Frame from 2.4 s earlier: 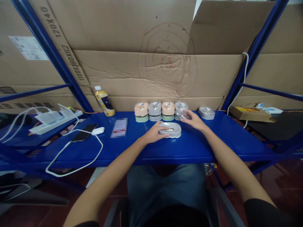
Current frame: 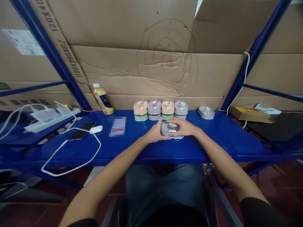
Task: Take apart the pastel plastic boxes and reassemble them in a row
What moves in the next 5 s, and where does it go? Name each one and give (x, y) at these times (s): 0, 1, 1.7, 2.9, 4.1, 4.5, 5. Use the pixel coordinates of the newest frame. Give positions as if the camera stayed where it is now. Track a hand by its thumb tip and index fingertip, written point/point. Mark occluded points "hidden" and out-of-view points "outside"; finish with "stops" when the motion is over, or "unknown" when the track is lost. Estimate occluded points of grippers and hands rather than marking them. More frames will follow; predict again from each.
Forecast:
gray plastic box: (170, 131) (196, 118) hidden (194, 112) stops
gray plastic box: (181, 107) (181, 107) (181, 107) (168, 130) (168, 125) (169, 129) (168, 129)
clear plastic lid: (171, 127) (196, 115) hidden (194, 110) stops
clear plastic lid: (181, 105) (181, 105) (181, 105) (169, 127) (181, 116) (169, 126) (169, 127)
left hand: (171, 140)/(165, 117) (167, 134)/(166, 122) (168, 134)/(167, 123) (168, 140)/(165, 119) (167, 130)/(166, 123) (170, 138)/(164, 116) (170, 139)/(164, 117)
right hand: (170, 136)/(165, 122) (196, 122)/(201, 114) (180, 109)/(189, 105) (171, 139)/(166, 121) (177, 123)/(175, 112) (169, 136)/(164, 120) (168, 137)/(163, 122)

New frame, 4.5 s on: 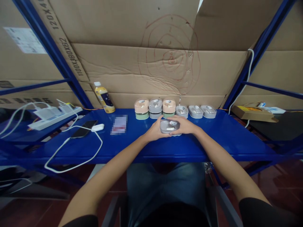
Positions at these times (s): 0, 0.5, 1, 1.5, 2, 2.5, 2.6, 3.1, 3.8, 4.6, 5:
gray plastic box: (169, 127) (169, 128) (170, 124) (209, 101) (206, 104) (209, 106) stops
gray plastic box: (182, 112) (182, 112) (182, 112) (182, 112) (182, 112) (181, 117) (182, 121) (169, 128) (171, 125) (170, 125) (171, 128)
clear plastic lid: (170, 124) (170, 126) (170, 122) (209, 99) (206, 102) (209, 103) stops
clear plastic lid: (182, 109) (182, 109) (182, 109) (182, 109) (182, 109) (182, 115) (183, 119) (170, 125) (186, 112) (189, 111) (172, 125)
left hand: (171, 137)/(165, 115) (171, 138)/(165, 115) (168, 131)/(161, 113) (166, 124)/(161, 115) (166, 126)/(163, 117) (166, 126)/(163, 119) (166, 127)/(164, 119) (170, 138)/(166, 116) (168, 129)/(169, 126) (167, 130)/(168, 126) (171, 137)/(167, 116)
right hand: (170, 135)/(165, 119) (169, 136)/(164, 120) (175, 131)/(170, 117) (205, 105)/(217, 99) (199, 106)/(209, 99) (179, 117)/(184, 115) (179, 117)/(186, 113) (172, 137)/(167, 118) (182, 116)/(184, 109) (183, 116)/(183, 107) (173, 135)/(168, 120)

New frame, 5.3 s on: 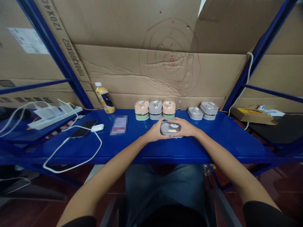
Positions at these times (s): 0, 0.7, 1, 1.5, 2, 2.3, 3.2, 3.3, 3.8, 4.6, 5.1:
gray plastic box: (170, 129) (171, 129) (183, 123) (180, 113) (183, 112) stops
peach plastic box: (169, 107) (169, 107) (169, 107) (169, 107) (167, 107) (169, 107) (170, 119) (172, 125) (169, 130) (164, 115) (170, 128)
clear plastic lid: (171, 127) (172, 127) (183, 121) (180, 110) (183, 110) stops
clear plastic lid: hidden hidden hidden hidden (167, 104) (169, 104) (170, 116) (171, 123) (169, 127) (185, 114) (183, 117)
left hand: (170, 138)/(166, 117) (167, 136)/(165, 120) (165, 130)/(165, 122) (165, 130)/(165, 122) (165, 130)/(165, 122) (165, 130)/(164, 123) (167, 129)/(161, 114) (167, 132)/(163, 115) (169, 139)/(167, 120) (161, 121)/(163, 120) (167, 132)/(169, 128)
right hand: (171, 138)/(166, 122) (175, 139)/(170, 121) (181, 130)/(187, 118) (182, 113)/(185, 111) (164, 110)/(173, 105) (166, 111)/(173, 105) (177, 123)/(174, 112) (179, 130)/(174, 116) (169, 139)/(167, 121) (181, 117)/(183, 111) (179, 123)/(179, 113)

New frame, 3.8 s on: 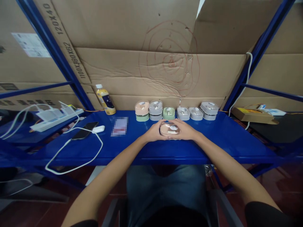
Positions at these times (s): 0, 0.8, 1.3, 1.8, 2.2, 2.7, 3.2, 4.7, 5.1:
peach plastic box: (169, 131) (164, 116) (171, 128) (173, 129) (173, 131) (171, 130) (194, 106) (197, 108) (197, 108)
green plastic box: (169, 113) (169, 113) (169, 113) (169, 113) (169, 113) (169, 113) (169, 113) (165, 128) (169, 131)
clear plastic lid: (169, 127) (185, 114) (183, 117) (174, 126) (174, 127) (171, 127) (194, 104) (197, 106) (197, 106)
clear plastic lid: (169, 110) (169, 110) (169, 110) (169, 110) (169, 110) (169, 110) (169, 110) (165, 125) (172, 121)
left hand: (169, 139)/(168, 121) (161, 122)/(163, 121) (167, 133)/(169, 129) (169, 139)/(166, 117) (170, 140)/(168, 118) (167, 138)/(166, 118) (166, 128)/(163, 117) (168, 136)/(163, 115) (168, 139)/(165, 116)
right hand: (169, 140)/(168, 121) (181, 117)/(183, 112) (179, 123)/(179, 114) (173, 135)/(170, 121) (170, 137)/(167, 123) (176, 138)/(171, 121) (191, 107)/(199, 103) (167, 135)/(165, 120) (173, 127)/(169, 118)

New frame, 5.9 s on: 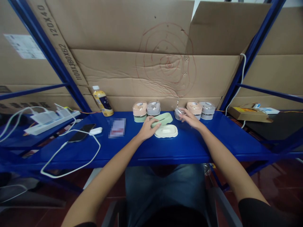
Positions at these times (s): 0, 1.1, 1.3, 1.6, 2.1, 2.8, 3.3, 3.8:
green plastic box: (162, 120) (168, 130) (167, 130) (169, 125) (166, 114) stops
gray plastic box: (153, 108) (153, 108) (153, 108) (153, 108) (153, 108) (152, 108) (156, 105) (166, 127)
clear plastic lid: (181, 113) (169, 127) (168, 126) (169, 123) (166, 111) stops
clear plastic lid: hidden hidden hidden hidden hidden (153, 105) (156, 103) (166, 124)
left hand: (160, 124)/(160, 122) (168, 139)/(164, 117) (167, 136)/(163, 118) (163, 129)/(162, 125) (163, 129)/(164, 124) (158, 126)/(158, 128) (157, 122)/(156, 124) (164, 132)/(161, 119)
right hand: (178, 116)/(178, 110) (170, 136)/(164, 123) (171, 138)/(165, 121) (174, 133)/(173, 120) (172, 120)/(171, 118) (148, 113)/(155, 105) (155, 110)/(159, 100) (175, 135)/(166, 120)

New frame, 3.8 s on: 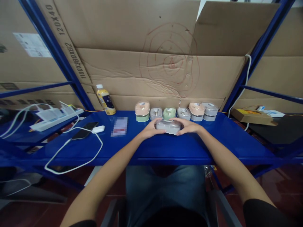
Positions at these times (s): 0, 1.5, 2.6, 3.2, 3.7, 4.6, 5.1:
gray plastic box: (168, 127) (169, 129) (168, 128) (181, 104) (181, 107) stops
gray plastic box: (156, 113) (156, 113) (156, 113) (155, 113) (154, 117) (168, 130) (167, 124)
clear plastic lid: (168, 124) (176, 118) (168, 125) (181, 102) (181, 104) stops
clear plastic lid: (156, 111) (156, 111) (156, 111) (156, 111) (154, 116) (168, 126) (183, 115)
left hand: (166, 132)/(163, 119) (169, 134)/(166, 122) (169, 137)/(163, 119) (162, 122)/(162, 113) (164, 125)/(158, 118) (169, 140)/(165, 117) (163, 127)/(165, 124)
right hand: (176, 135)/(168, 120) (173, 125)/(172, 116) (169, 136)/(165, 121) (179, 110)/(186, 101) (177, 111)/(187, 105) (168, 135)/(166, 119) (177, 119)/(179, 112)

